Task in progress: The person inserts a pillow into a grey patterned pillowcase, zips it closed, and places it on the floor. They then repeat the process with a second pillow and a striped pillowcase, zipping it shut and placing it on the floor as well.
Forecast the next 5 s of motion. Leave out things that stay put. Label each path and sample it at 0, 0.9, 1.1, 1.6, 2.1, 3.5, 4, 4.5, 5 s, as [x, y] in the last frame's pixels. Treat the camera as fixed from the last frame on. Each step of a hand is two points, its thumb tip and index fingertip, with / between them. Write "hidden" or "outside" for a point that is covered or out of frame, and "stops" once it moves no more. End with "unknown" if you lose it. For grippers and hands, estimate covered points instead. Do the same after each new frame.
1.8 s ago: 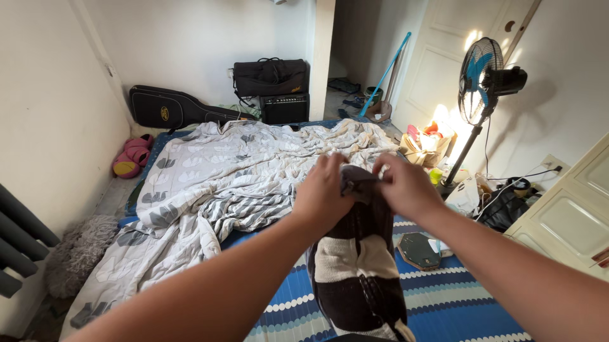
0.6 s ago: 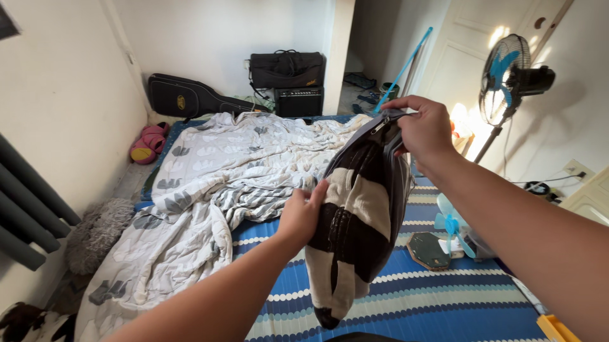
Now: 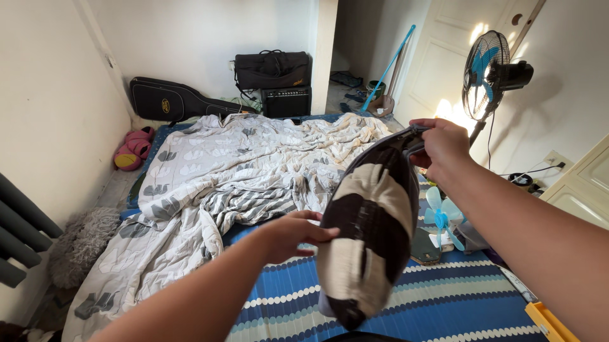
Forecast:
brown and cream striped pillow: [366, 233] [335, 214] [355, 199] [346, 175] [359, 207] [401, 223] [401, 230] [374, 233] [364, 158]
grey patterned pillowcase: [404, 171] [359, 258] [309, 258] [282, 205] [318, 239] [354, 232] [352, 232] [329, 222] [325, 188]
left hand: [335, 230]/[329, 223] [307, 203]/[317, 216] [304, 173]/[311, 182] [320, 142]/[327, 138] [304, 163]/[290, 169] [340, 116]/[334, 103] [343, 120]/[343, 106] [311, 94]/[325, 101] [287, 66]/[299, 58]
right hand: [423, 139]/[410, 124] [429, 160]/[428, 152] [434, 188]/[436, 186] [351, 205]/[364, 143] [339, 193]/[352, 164] [361, 169]/[374, 154] [359, 161]/[375, 141] [354, 182]/[351, 143] [381, 188]/[380, 168]

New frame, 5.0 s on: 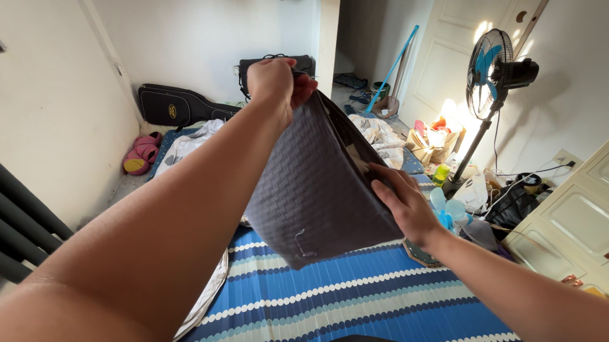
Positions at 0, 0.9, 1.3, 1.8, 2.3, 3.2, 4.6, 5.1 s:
grey patterned pillowcase: [319, 190] [355, 234] [353, 252] [345, 254] [359, 250] [357, 243] [359, 243] [348, 241]
left hand: [280, 71]/[291, 63] [337, 182]/[324, 145] [360, 175]/[356, 166] [340, 166]/[338, 165] [362, 155]/[352, 160] [335, 132]/[324, 139] [334, 144]/[327, 145] [311, 150]/[304, 156]
right hand: [374, 189]/[374, 169] [336, 158]/[354, 159] [366, 159]/[373, 150] [369, 176]/[373, 139] [351, 169]/[359, 113] [347, 151]/[361, 157] [363, 128]/[367, 144] [385, 149]/[397, 159]

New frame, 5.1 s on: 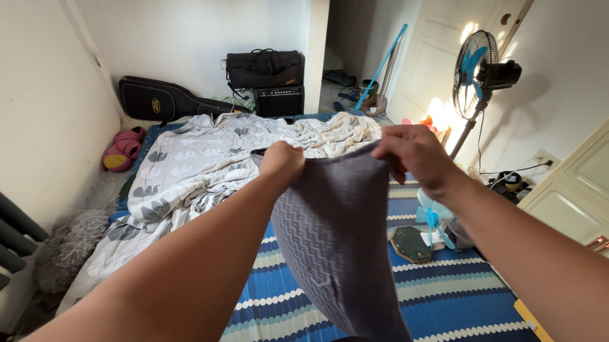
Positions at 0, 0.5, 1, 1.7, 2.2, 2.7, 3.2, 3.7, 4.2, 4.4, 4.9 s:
grey patterned pillowcase: [338, 242] [332, 208] [337, 240] [346, 245] [349, 231] [350, 238] [324, 224] [339, 168] [378, 111] [380, 99] [371, 73]
left hand: [300, 149]/[293, 155] [328, 132]/[321, 137] [302, 140]/[290, 141] [261, 149]/[254, 137] [253, 135]/[244, 140] [330, 212]/[332, 156] [332, 189]/[325, 170] [346, 144]/[340, 128] [364, 90]/[344, 59] [345, 65]/[303, 57] [345, 42]/[336, 50]
right hand: [376, 149]/[388, 159] [331, 179]/[347, 169] [331, 168]/[347, 172] [341, 177]/[351, 179] [366, 177]/[366, 177] [359, 179]/[361, 177] [352, 175]/[349, 148] [369, 157]/[379, 129] [401, 95]/[403, 85] [404, 83]/[406, 75] [391, 57]/[396, 49]

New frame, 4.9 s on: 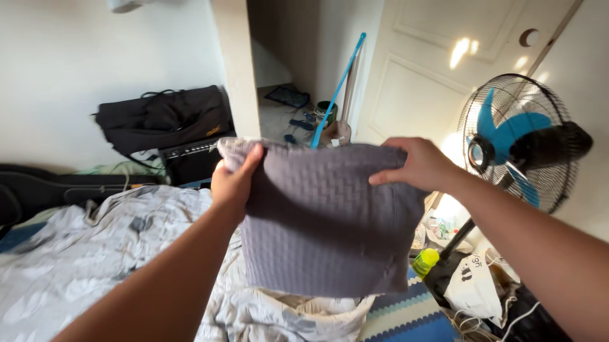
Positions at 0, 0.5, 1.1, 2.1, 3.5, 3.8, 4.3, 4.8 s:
grey patterned pillowcase: [328, 219] [320, 112] [326, 62] [314, 33] [265, 12] [250, 8] [218, 8] [181, 6]
left hand: [258, 151]/[246, 157] [271, 43]/[263, 73] [282, 19]/[272, 45] outside/[259, 12] outside outside outside/[179, 3] outside/[141, 5]
right hand: [371, 184]/[377, 156] [370, 90]/[361, 98] [353, 37]/[353, 43] [341, 7]/[343, 17] outside/[280, 2] outside outside outside

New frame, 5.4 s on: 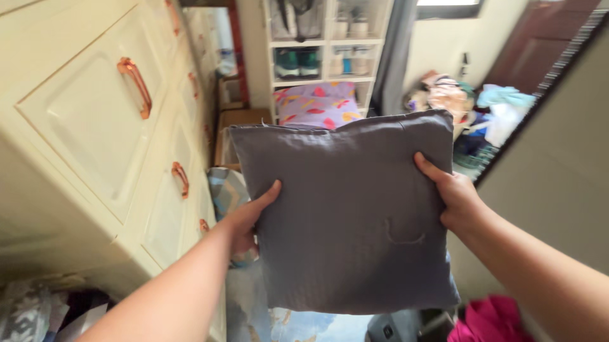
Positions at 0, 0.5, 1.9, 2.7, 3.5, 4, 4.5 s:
grey patterned pillowcase: [350, 217] [319, 159] [324, 122] [323, 135] [326, 115] [288, 117] [276, 166]
left hand: [275, 183]/[275, 204] [265, 119]/[257, 144] [300, 94]/[293, 102] [301, 121]/[275, 120] [296, 98]/[289, 105] [247, 85]/[246, 117] [223, 132]/[222, 166]
right hand: [420, 157]/[412, 166] [364, 102]/[359, 116] [347, 87]/[352, 100] [330, 107]/[330, 87] [345, 84]/[352, 99] [318, 84]/[331, 99] [303, 121]/[311, 143]

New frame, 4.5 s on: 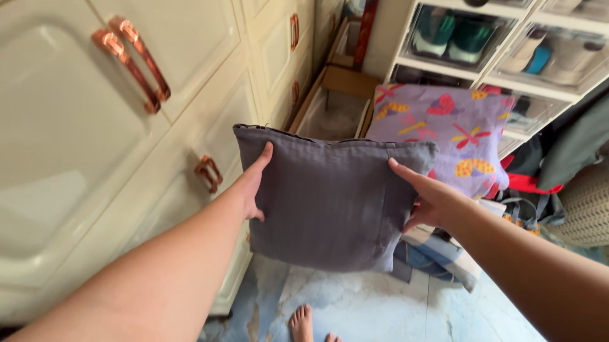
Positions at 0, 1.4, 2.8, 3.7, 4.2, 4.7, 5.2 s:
grey patterned pillowcase: [328, 201] [301, 234] outside hidden hidden hidden hidden
left hand: [269, 142]/[265, 170] [249, 166]/[251, 183] [56, 309]/[106, 282] unknown
right hand: [394, 163]/[396, 185] [369, 204]/[370, 205] [186, 252]/[174, 247] unknown

